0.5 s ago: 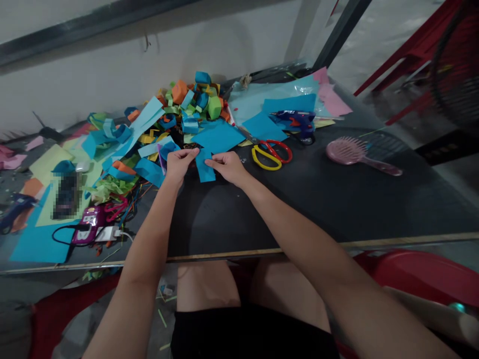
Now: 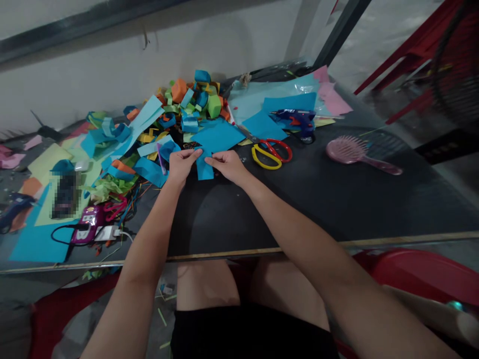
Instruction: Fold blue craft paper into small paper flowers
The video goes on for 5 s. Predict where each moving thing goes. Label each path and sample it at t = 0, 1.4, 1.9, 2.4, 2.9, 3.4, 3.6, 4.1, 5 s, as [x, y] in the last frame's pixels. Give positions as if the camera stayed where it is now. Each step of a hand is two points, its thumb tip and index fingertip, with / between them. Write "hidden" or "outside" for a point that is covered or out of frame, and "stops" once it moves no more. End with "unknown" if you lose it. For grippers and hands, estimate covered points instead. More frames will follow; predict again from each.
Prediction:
folded blue paper piece: [204, 166] [207, 153] [208, 156] [207, 154] [209, 156] [210, 157] [210, 158] [209, 152] [209, 157]
right hand: [202, 160]/[216, 169] [206, 155]/[213, 165] [205, 163]/[212, 168] [206, 160]/[211, 163] [212, 152]/[217, 164] [210, 153]/[215, 161] [211, 153]/[214, 159] [214, 153]/[214, 149] [209, 155]/[213, 166]

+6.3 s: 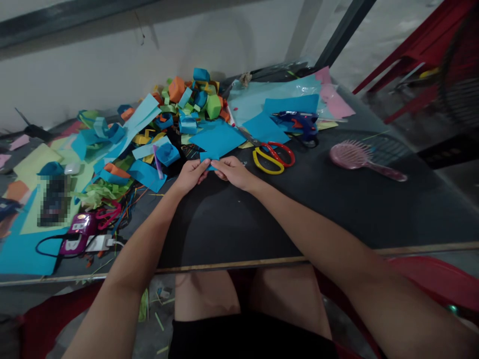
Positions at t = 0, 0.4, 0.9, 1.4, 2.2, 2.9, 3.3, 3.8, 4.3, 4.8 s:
folded blue paper piece: [209, 162] [208, 161] [212, 171] [214, 170] [214, 177] [212, 173] [211, 175] [211, 176] [209, 178] [209, 182]
left hand: [211, 159]/[204, 176] [212, 163]/[201, 178] [216, 176]/[204, 185] [215, 171]/[208, 183] [215, 165]/[208, 181] [215, 163]/[208, 179] [214, 163]/[210, 178] [212, 164]/[205, 176] [213, 164]/[207, 175] [214, 171]/[212, 178]
right hand: [209, 161]/[222, 177] [204, 165]/[218, 178] [205, 159]/[218, 180] [208, 156]/[214, 180] [207, 160]/[218, 183] [211, 161]/[223, 182] [213, 167]/[229, 178] [214, 171]/[228, 182] [211, 170]/[220, 182] [212, 174]/[220, 185]

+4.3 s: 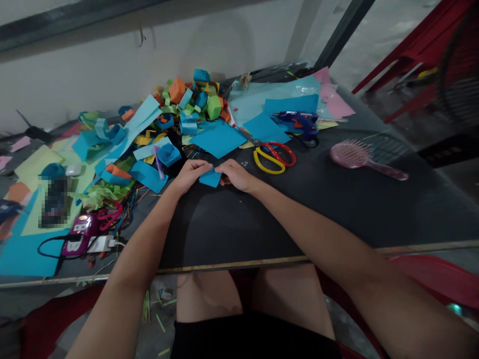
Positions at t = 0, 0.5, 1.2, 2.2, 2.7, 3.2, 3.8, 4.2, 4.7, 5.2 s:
folded blue paper piece: [210, 178] [211, 182] [210, 179] [211, 157] [210, 159] [208, 156] [210, 155] [209, 155] [209, 154] [212, 152]
left hand: [214, 164]/[208, 175] [216, 171]/[213, 178] [215, 165]/[212, 174] [214, 169]/[216, 154] [215, 173]/[213, 153] unknown
right hand: [212, 170]/[221, 182] [213, 174]/[221, 185] [213, 171]/[219, 184] [223, 149]/[223, 172] [222, 147]/[220, 167] [219, 152]/[221, 158] [224, 148]/[227, 158] [224, 147]/[224, 158] [223, 148]/[222, 157] [219, 158]/[216, 140]

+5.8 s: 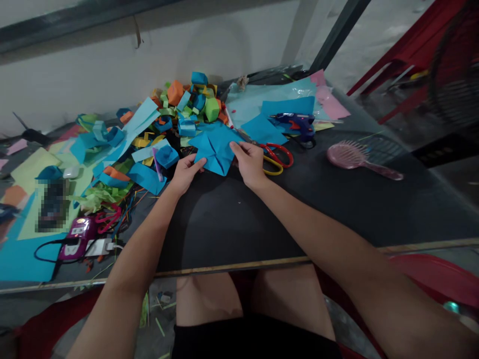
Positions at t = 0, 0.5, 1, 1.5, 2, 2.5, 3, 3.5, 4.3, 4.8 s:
left hand: [208, 159]/[204, 166] [212, 167]/[208, 168] [208, 160]/[209, 162] [207, 159]/[205, 166] [207, 159]/[203, 167] [208, 161]/[199, 146] [207, 162]/[185, 138] [206, 164]/[189, 150] [206, 164]/[190, 153] [203, 164]/[190, 149]
right hand: [230, 141]/[236, 158] [232, 140]/[239, 157] [222, 147]/[221, 143] [209, 167]/[213, 144] [212, 165]/[214, 139] [223, 147]/[222, 140] [219, 152]/[220, 142] stops

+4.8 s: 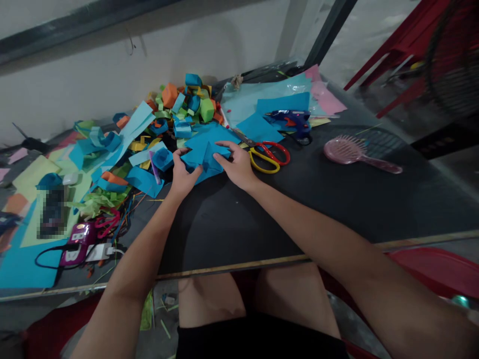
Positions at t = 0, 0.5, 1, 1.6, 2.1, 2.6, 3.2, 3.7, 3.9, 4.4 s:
folded blue paper piece: [205, 160] [208, 153] [207, 157] [211, 170] [209, 168] [210, 164] stops
left hand: [199, 165]/[186, 151] [193, 158]/[182, 144] [187, 158]/[182, 152] [211, 183]/[210, 178] [212, 183]/[208, 177] [208, 176]/[208, 179] [206, 174]/[204, 176] stops
right hand: [213, 153]/[213, 144] [219, 147]/[222, 135] [220, 155]/[221, 144] [227, 170]/[216, 172] [218, 175]/[215, 174] [219, 170]/[217, 174] [219, 167]/[224, 169] stops

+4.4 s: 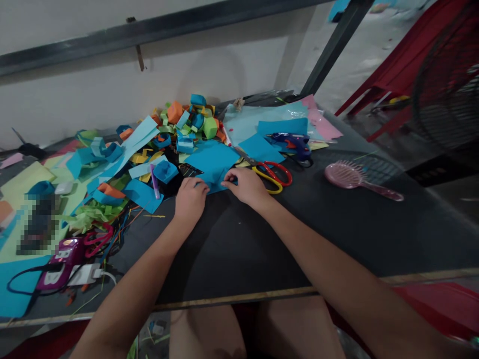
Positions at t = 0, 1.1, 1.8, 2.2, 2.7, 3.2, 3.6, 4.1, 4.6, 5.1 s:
folded blue paper piece: [214, 181] [208, 183] [215, 181] [215, 180] [226, 198] [217, 200] [213, 200] [215, 189] stops
left hand: [206, 190]/[208, 189] [207, 206]/[207, 190] [210, 202]/[200, 192] [220, 201]/[215, 190] [221, 202]/[219, 203] [208, 193]/[214, 194] [207, 192]/[212, 190] [209, 190]/[212, 184] [212, 199]/[213, 199] [209, 192]/[207, 194]
right hand: [222, 182]/[225, 184] [212, 187]/[216, 183] [226, 183]/[246, 153] [228, 183]/[226, 166] [234, 178]/[218, 169] [231, 195]/[219, 190] [221, 205]/[215, 196] [225, 193]/[225, 198] [223, 194]/[217, 196] [219, 186]/[219, 185]

